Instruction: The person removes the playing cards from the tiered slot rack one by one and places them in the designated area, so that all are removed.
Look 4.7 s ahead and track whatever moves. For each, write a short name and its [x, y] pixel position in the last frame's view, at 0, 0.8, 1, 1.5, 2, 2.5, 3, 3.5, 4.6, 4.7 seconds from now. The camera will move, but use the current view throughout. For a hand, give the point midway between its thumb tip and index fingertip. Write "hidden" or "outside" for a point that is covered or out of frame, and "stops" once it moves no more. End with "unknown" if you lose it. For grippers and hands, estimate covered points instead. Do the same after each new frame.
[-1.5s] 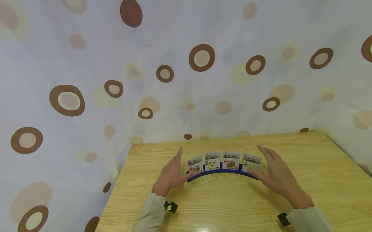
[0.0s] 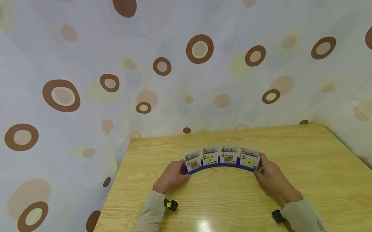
ace of clubs playing card: [249, 161] [249, 161] [249, 161] [249, 161] [248, 161] [247, 160] [240, 179] [239, 193] [238, 198] [238, 199]
right hand: [256, 162] [256, 156] [256, 157] [252, 156] [253, 158] [253, 158] [247, 170] [241, 179] [238, 182] [237, 182]

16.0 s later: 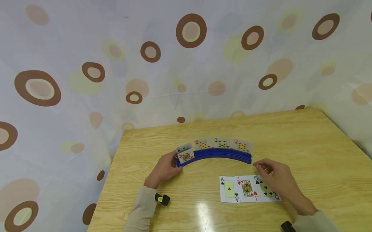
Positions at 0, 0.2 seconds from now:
right hand: [256, 164] [248, 161]

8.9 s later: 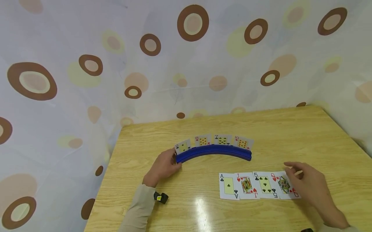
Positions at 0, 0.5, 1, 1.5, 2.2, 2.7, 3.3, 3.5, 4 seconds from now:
ten of diamonds playing card: [244, 143] [244, 143] [244, 143] [244, 143] [239, 172] [235, 203] [232, 212] stops
right hand: [285, 164] [269, 151] [255, 145] [255, 141] [252, 161] [244, 188] [241, 193] [242, 188] [239, 171]

